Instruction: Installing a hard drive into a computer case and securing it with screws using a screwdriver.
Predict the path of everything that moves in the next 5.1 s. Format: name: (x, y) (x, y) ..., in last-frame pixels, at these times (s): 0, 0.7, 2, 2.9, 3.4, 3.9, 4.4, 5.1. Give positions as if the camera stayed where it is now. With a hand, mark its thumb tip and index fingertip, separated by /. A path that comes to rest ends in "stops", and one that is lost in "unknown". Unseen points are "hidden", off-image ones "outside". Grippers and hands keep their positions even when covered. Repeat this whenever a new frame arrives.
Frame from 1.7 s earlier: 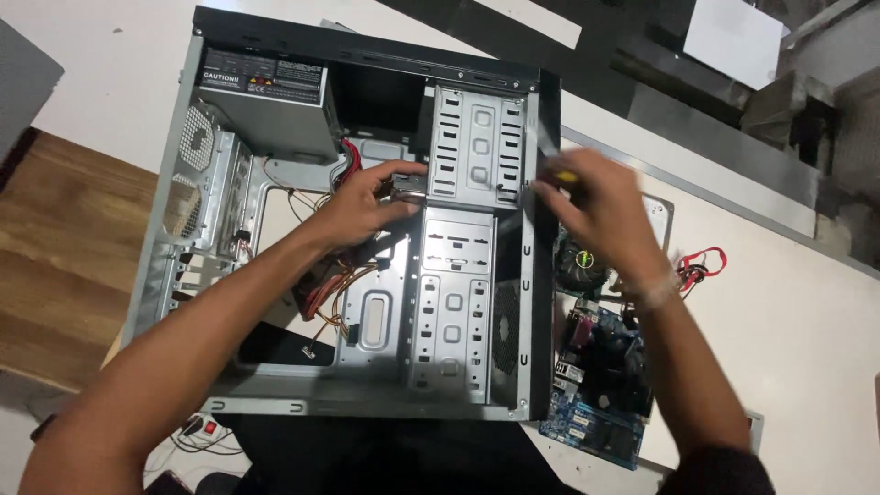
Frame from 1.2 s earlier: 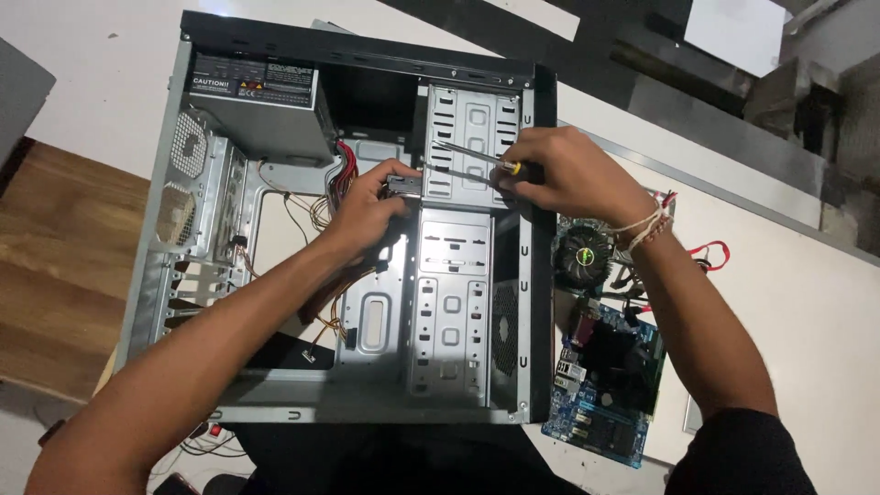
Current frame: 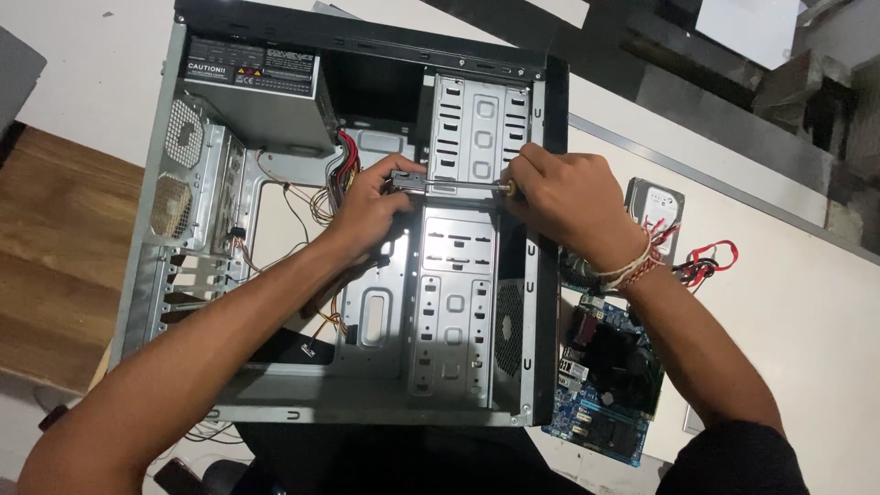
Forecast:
black and yellow screwdriver: (503, 187) (516, 177) (515, 160) (509, 168) stops

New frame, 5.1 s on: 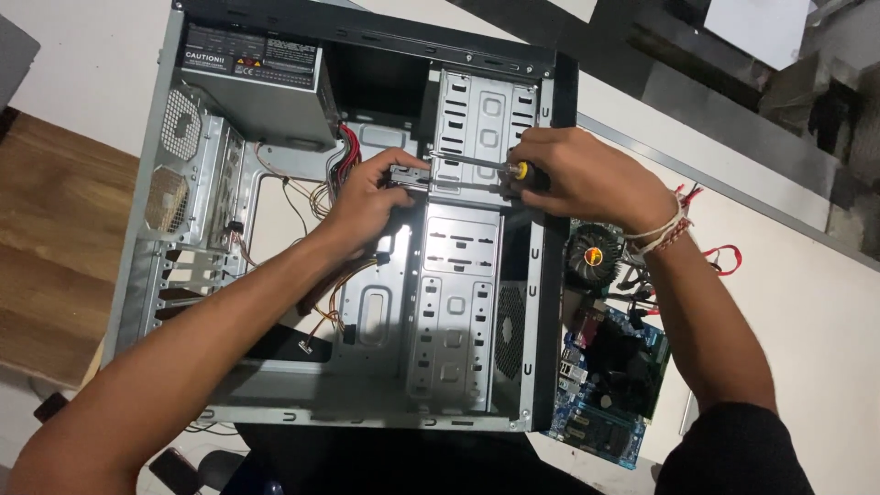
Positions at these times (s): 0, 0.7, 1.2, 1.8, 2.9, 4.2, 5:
black and yellow screwdriver: (510, 169) (526, 149) (523, 155) (533, 152) (544, 131) (513, 165) (513, 171)
right hand: (524, 196)/(507, 170) (528, 181)/(520, 161) (525, 182)/(519, 163) (523, 175)/(519, 168) (525, 167)/(529, 162) (511, 191)/(516, 172) (525, 199)/(515, 170)

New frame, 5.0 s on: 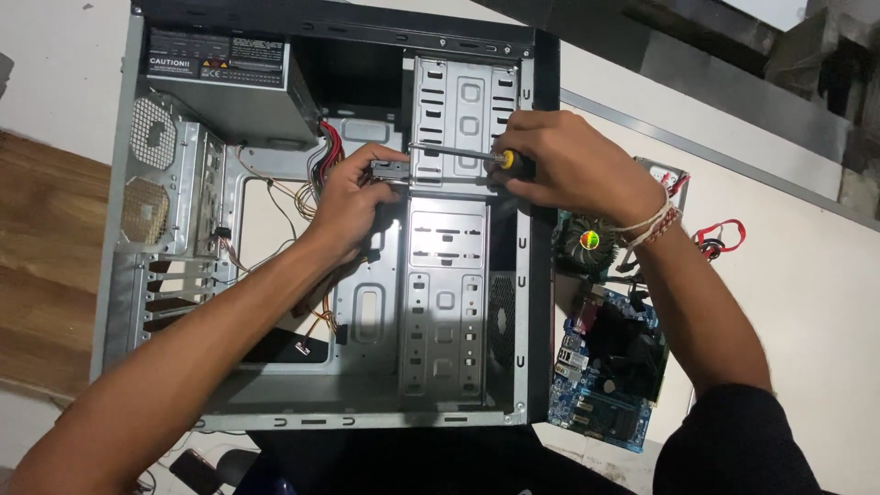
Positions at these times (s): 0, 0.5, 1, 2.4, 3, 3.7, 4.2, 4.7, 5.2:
black and yellow screwdriver: (496, 158) (509, 146) (600, 156) (576, 163) (560, 167) (559, 165) (540, 161) (549, 149) (558, 133)
right hand: (510, 187)/(498, 157) (504, 186)/(501, 156) (628, 191)/(603, 126) (610, 160)/(594, 161) (615, 170)/(572, 156) (611, 155)/(578, 155) (612, 163)/(584, 138) (607, 156)/(569, 125) (573, 173)/(570, 74)

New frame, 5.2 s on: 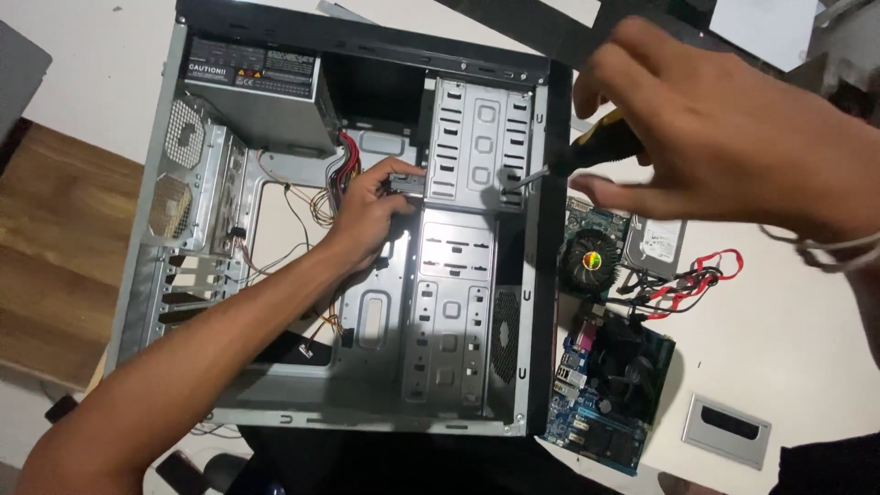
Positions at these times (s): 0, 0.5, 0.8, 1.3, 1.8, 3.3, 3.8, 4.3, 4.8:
black and yellow screwdriver: (575, 155) (573, 130) (572, 144) (582, 136) (581, 142) (574, 134) (569, 138) (576, 139) (577, 143)
right hand: (587, 193)/(589, 102) (575, 146)/(601, 74) (627, 173)/(593, 101) (601, 156)/(623, 94) (613, 167)/(602, 109) (600, 159)/(589, 92) (595, 165)/(582, 94) (618, 160)/(593, 99) (624, 165)/(596, 108)

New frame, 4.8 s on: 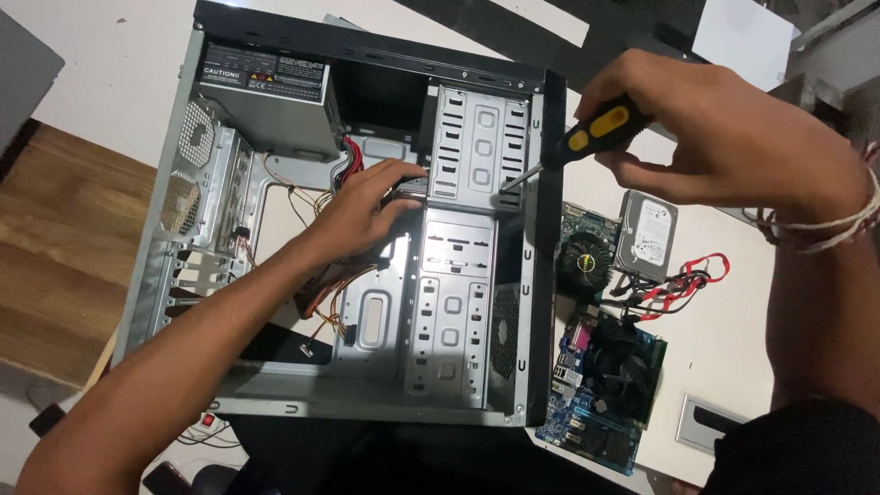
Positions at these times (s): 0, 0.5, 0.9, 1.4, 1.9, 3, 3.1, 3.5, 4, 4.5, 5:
right hand: (616, 165)/(589, 111) (591, 154)/(604, 104) (585, 156)/(589, 88) (559, 128)/(646, 107) (580, 151)/(594, 99) (595, 165)/(579, 107) (590, 166)/(582, 105) (586, 152)/(602, 70) (596, 150)/(600, 98) (611, 152)/(615, 79) (597, 155)/(607, 86)

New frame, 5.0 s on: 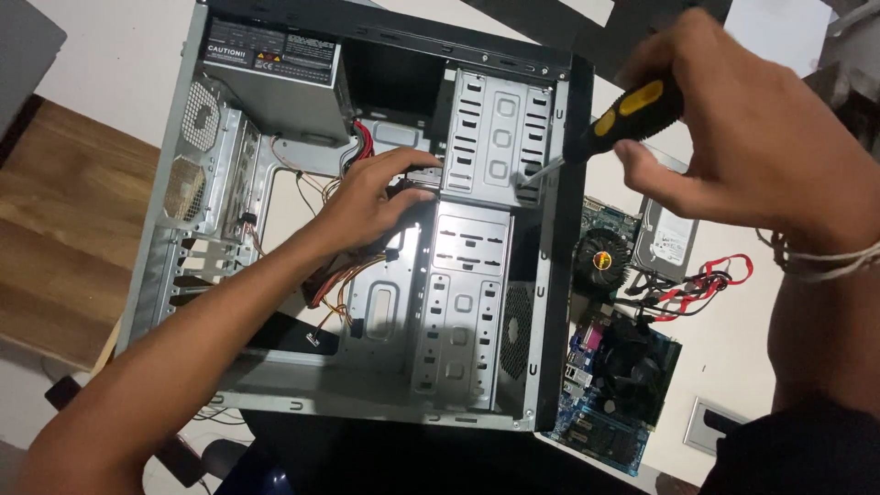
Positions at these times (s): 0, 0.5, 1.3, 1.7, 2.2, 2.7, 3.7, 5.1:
black and yellow screwdriver: (604, 128) (601, 136) (595, 130) (592, 137) (595, 141) (589, 138) (592, 131) (561, 160)
left hand: (431, 193)/(440, 161) (430, 197)/(416, 136) (430, 196)/(422, 141) (428, 199)/(446, 145) (409, 194)/(455, 164) (403, 196)/(458, 163) (420, 194)/(459, 166) (420, 191)/(461, 165)
right hand: (628, 150)/(645, 73) (588, 136)/(663, 86) (580, 141)/(640, 89) (608, 123)/(607, 53) (630, 148)/(598, 96) (574, 142)/(619, 90) (580, 89)/(621, 95) (640, 99)/(603, 144)

